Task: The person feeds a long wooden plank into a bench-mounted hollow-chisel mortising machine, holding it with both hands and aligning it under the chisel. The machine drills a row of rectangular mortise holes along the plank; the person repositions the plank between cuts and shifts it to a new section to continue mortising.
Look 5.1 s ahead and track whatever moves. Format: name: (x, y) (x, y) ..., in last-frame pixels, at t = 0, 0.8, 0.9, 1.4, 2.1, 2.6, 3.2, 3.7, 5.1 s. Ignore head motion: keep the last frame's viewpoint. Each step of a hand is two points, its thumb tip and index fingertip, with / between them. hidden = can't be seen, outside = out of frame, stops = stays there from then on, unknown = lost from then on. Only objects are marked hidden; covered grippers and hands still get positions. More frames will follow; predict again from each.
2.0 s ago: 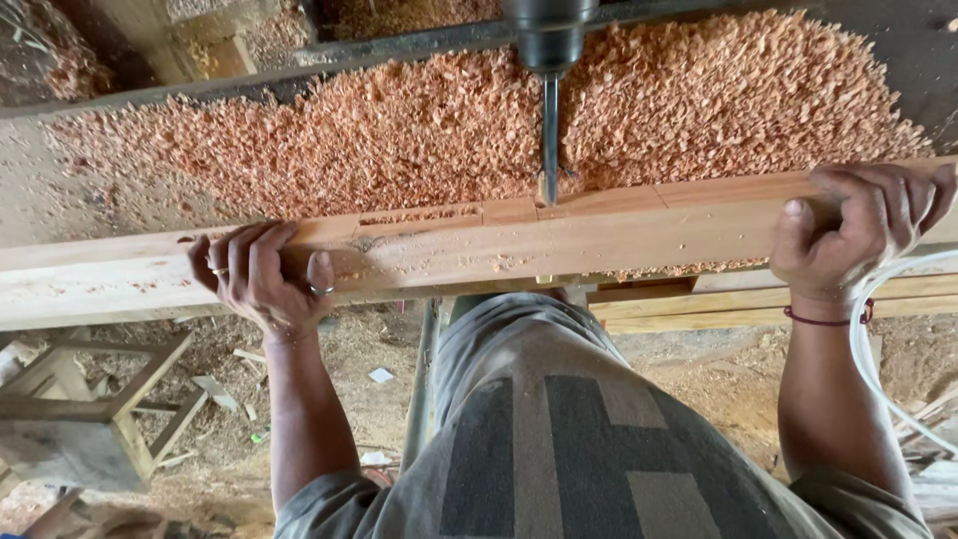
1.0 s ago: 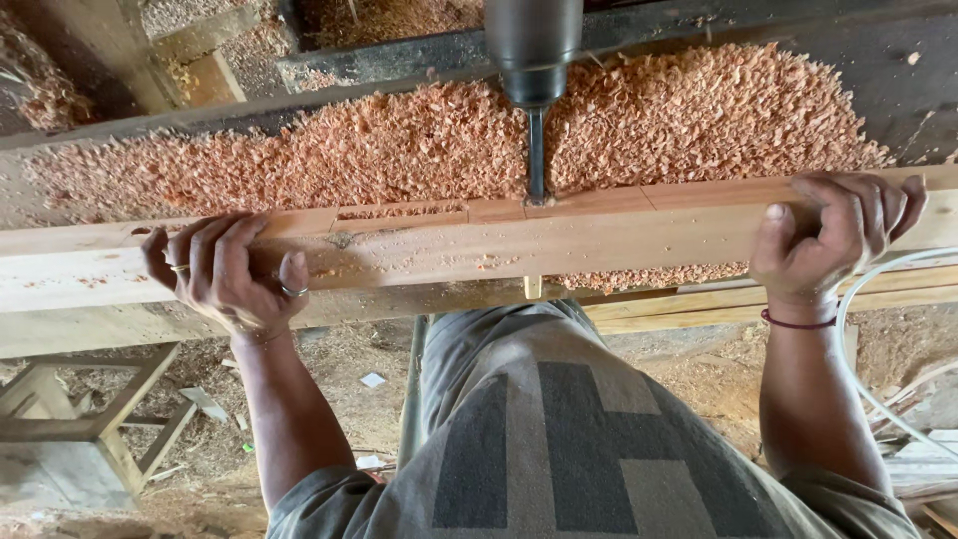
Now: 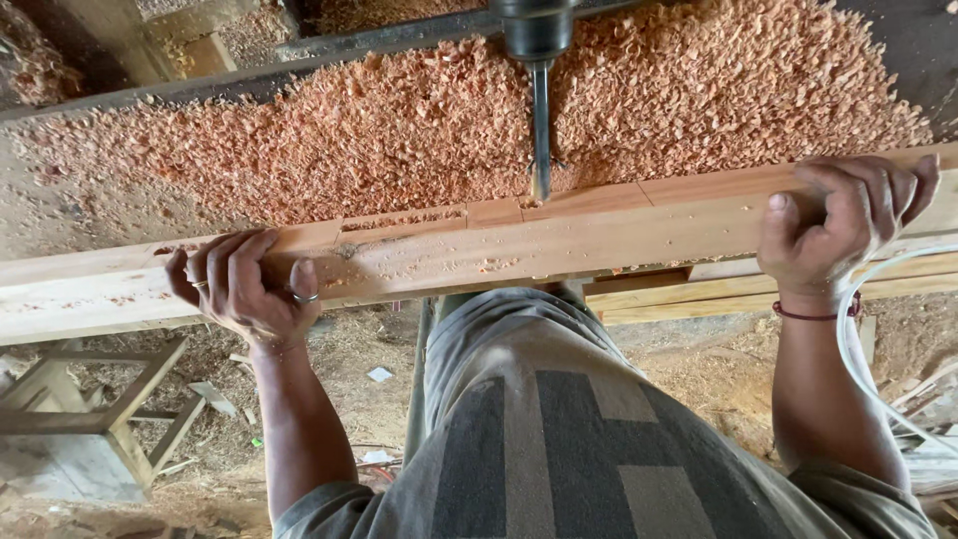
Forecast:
long wooden plank: (585, 229) (588, 236) (587, 235) (587, 239) (580, 277) (574, 268) (577, 261) (576, 246) (566, 270)
left hand: (301, 260)/(274, 238) (295, 262)/(268, 238) (294, 259)/(268, 237) (299, 258)/(269, 232) (313, 307)/(285, 284) (307, 298)/(280, 277) (304, 291)/(276, 268) (292, 274)/(263, 246) (300, 305)/(272, 278)
right hand: (778, 189)/(799, 181) (779, 200)/(798, 191) (781, 203)/(799, 192) (772, 212)/(790, 199) (759, 246)/(779, 232) (758, 233)/(776, 217) (761, 231)/(779, 214) (767, 214)/(782, 199) (743, 236)/(763, 220)

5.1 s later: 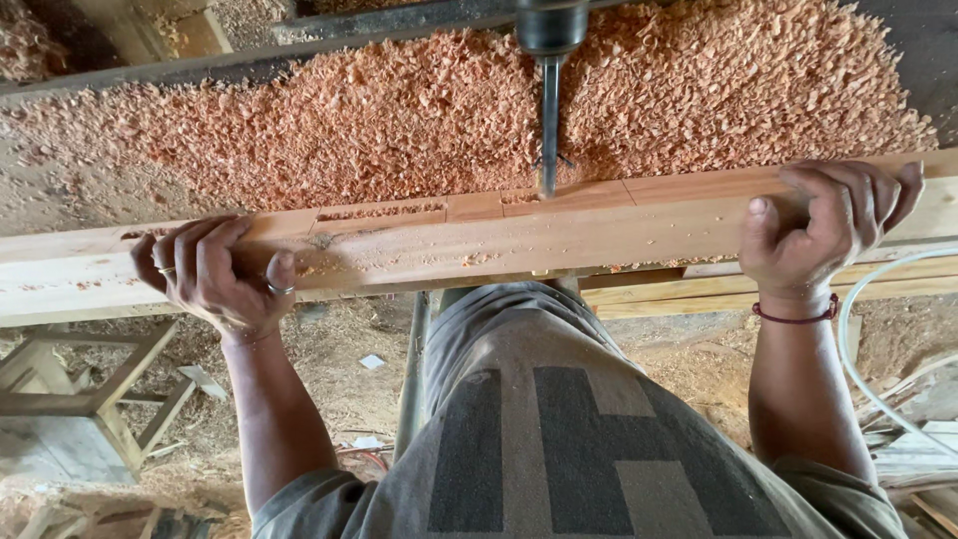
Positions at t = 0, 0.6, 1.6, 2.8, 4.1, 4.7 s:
right hand: (760, 197)/(781, 182) (763, 188)/(783, 175) (769, 187)/(789, 178) (752, 187)/(771, 176) (753, 196)/(770, 183) (741, 196)/(761, 180)

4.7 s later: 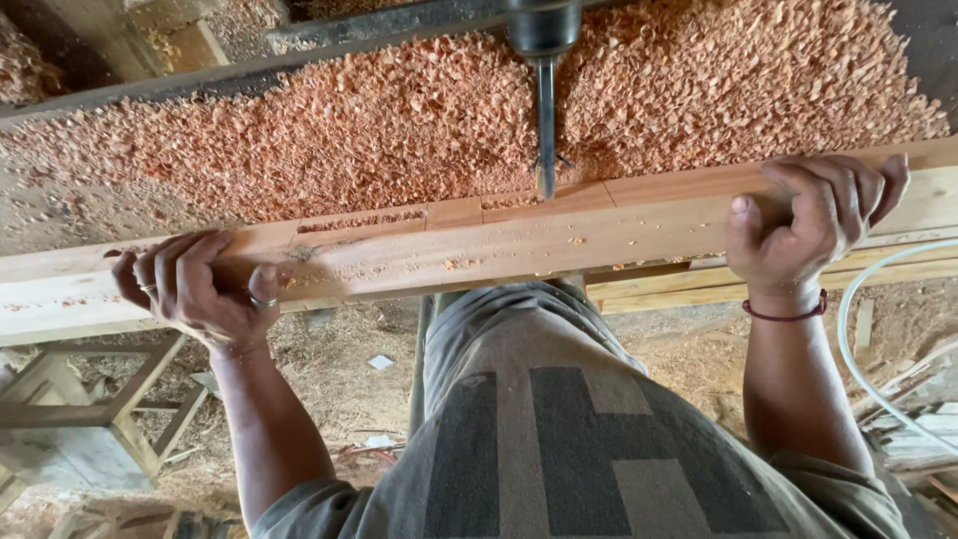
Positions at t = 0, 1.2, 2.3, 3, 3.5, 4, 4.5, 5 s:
long wooden plank: (552, 231) (554, 211) (544, 235) (544, 228) (542, 217) (542, 201) (536, 238) (533, 232)
left hand: (263, 269)/(229, 245) (242, 254)/(212, 222) (254, 277)/(222, 248) (247, 268)/(217, 242) (236, 261)/(206, 229) (220, 236)/(186, 209) (255, 280)/(223, 256) (244, 275)/(213, 247)
right hand: (744, 192)/(764, 175) (749, 179)/(768, 162) (734, 199)/(757, 181) (733, 193)/(755, 173) (739, 183)/(759, 164) (746, 164)/(766, 144) (728, 201)/(751, 176) (725, 193)/(744, 173)

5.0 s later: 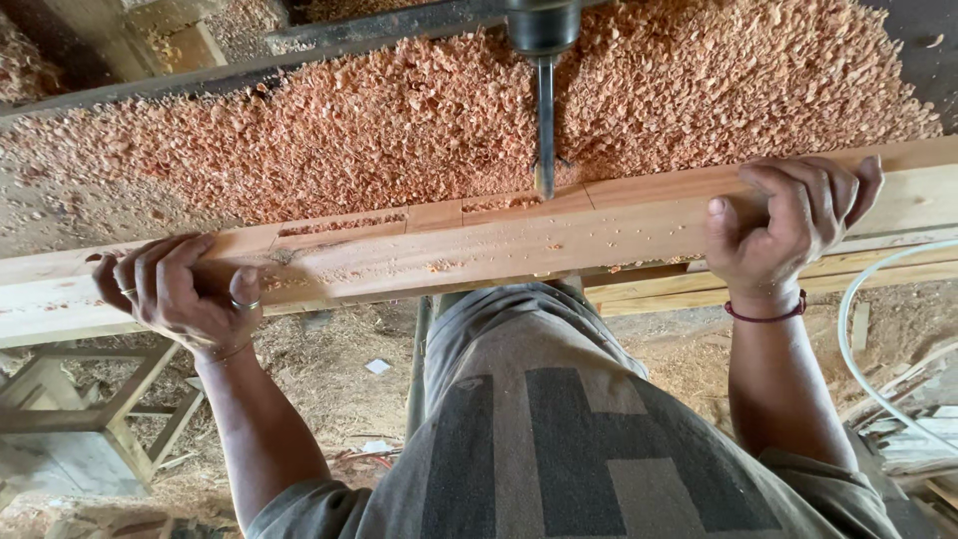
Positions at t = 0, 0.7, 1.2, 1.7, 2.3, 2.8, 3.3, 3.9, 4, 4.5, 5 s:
long wooden plank: (531, 234) (531, 228) (531, 215) (532, 209) (522, 239) (522, 233) (522, 226) (520, 205) (522, 208) (514, 244) (504, 244)
left hand: (242, 276)/(211, 248) (233, 269)/(201, 244) (224, 256)/(193, 228) (212, 243)/(181, 213) (233, 278)/(203, 248) (229, 273)/(198, 248) (223, 272)/(192, 242) (196, 244)/(166, 217) (195, 246)/(161, 214) (267, 283)/(236, 250) (277, 279)/(251, 245)
right hand: (721, 196)/(739, 176) (723, 193)/(742, 173) (728, 178)/(746, 164) (731, 175)/(750, 157) (709, 200)/(730, 181) (710, 197)/(730, 180) (710, 194)/(733, 176) (719, 173)/(738, 158) (723, 166)/(743, 149) (702, 205)/(723, 185) (779, 199)/(789, 180)

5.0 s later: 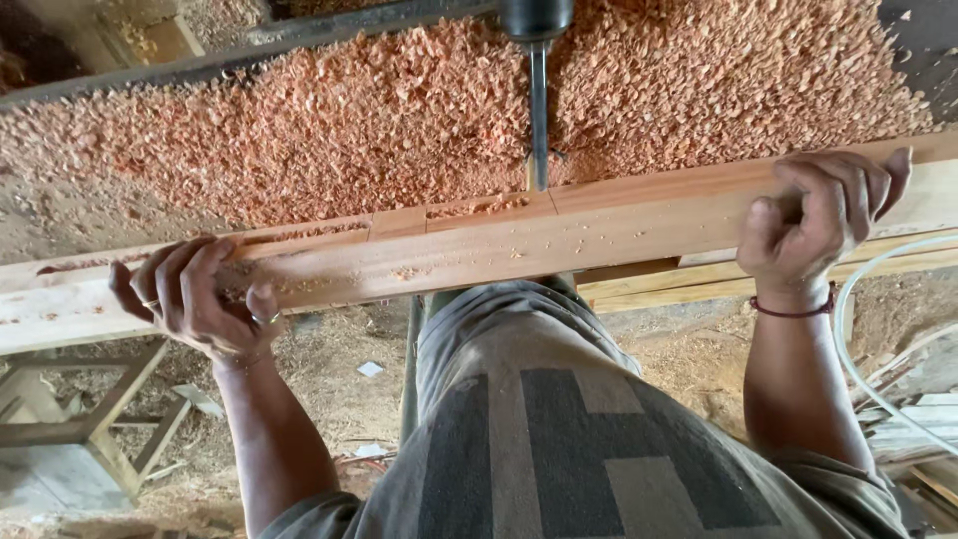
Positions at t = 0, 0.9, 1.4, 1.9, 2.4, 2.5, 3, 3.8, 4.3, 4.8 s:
long wooden plank: (495, 240) (493, 231) (494, 228) (494, 219) (489, 201) (488, 202) (495, 243) (505, 231) stops
left hand: (259, 280)/(232, 245) (242, 280)/(220, 240) (239, 275)/(219, 238) (235, 267)/(213, 230) (217, 236)/(194, 204) (218, 238)/(192, 202) (264, 282)/(237, 253) (264, 274)/(237, 242) (267, 271)/(235, 243) (257, 268)/(233, 237)
right hand: (770, 190)/(779, 171) (772, 183)/(778, 166) (774, 180)/(781, 168) (773, 173)/(781, 165) (780, 150)/(787, 143) (780, 147)/(791, 138) (759, 191)/(775, 183) (777, 175)/(794, 170) (775, 170)/(797, 165) (779, 165)/(800, 161)

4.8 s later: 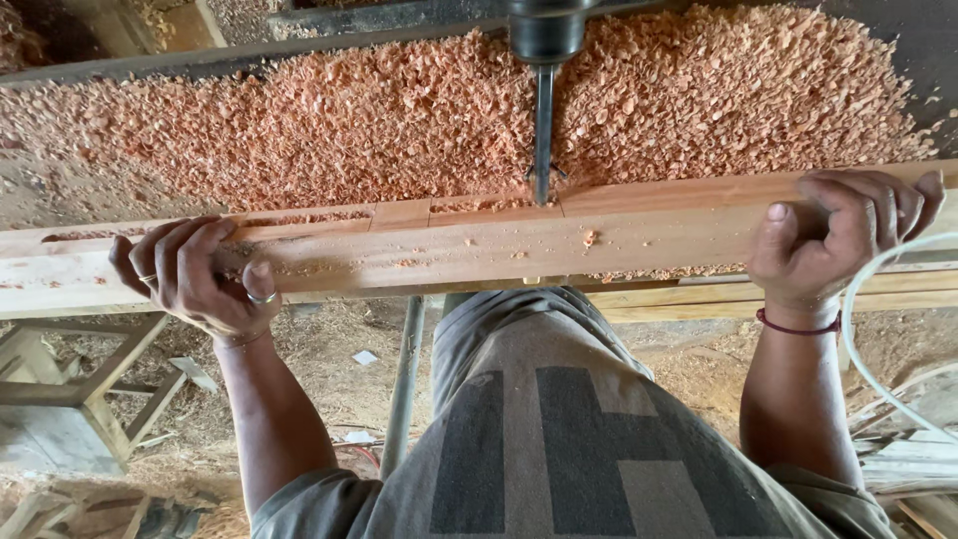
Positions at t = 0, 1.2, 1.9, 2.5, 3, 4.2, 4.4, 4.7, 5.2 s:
long wooden plank: (503, 237) (499, 214) (490, 145) (507, 151) (515, 148) (523, 228) (527, 221) (543, 217) (592, 215)
left hand: (251, 262)/(231, 228) (237, 229)/(214, 197) (262, 150)/(208, 116) (250, 158)/(205, 141) (212, 160)/(155, 100) outside outside outside outside
right hand: (784, 198)/(806, 195) (796, 171)/(813, 171) (770, 88)/(787, 107) outside/(723, 11) (825, 85)/(846, 93) outside outside outside outside

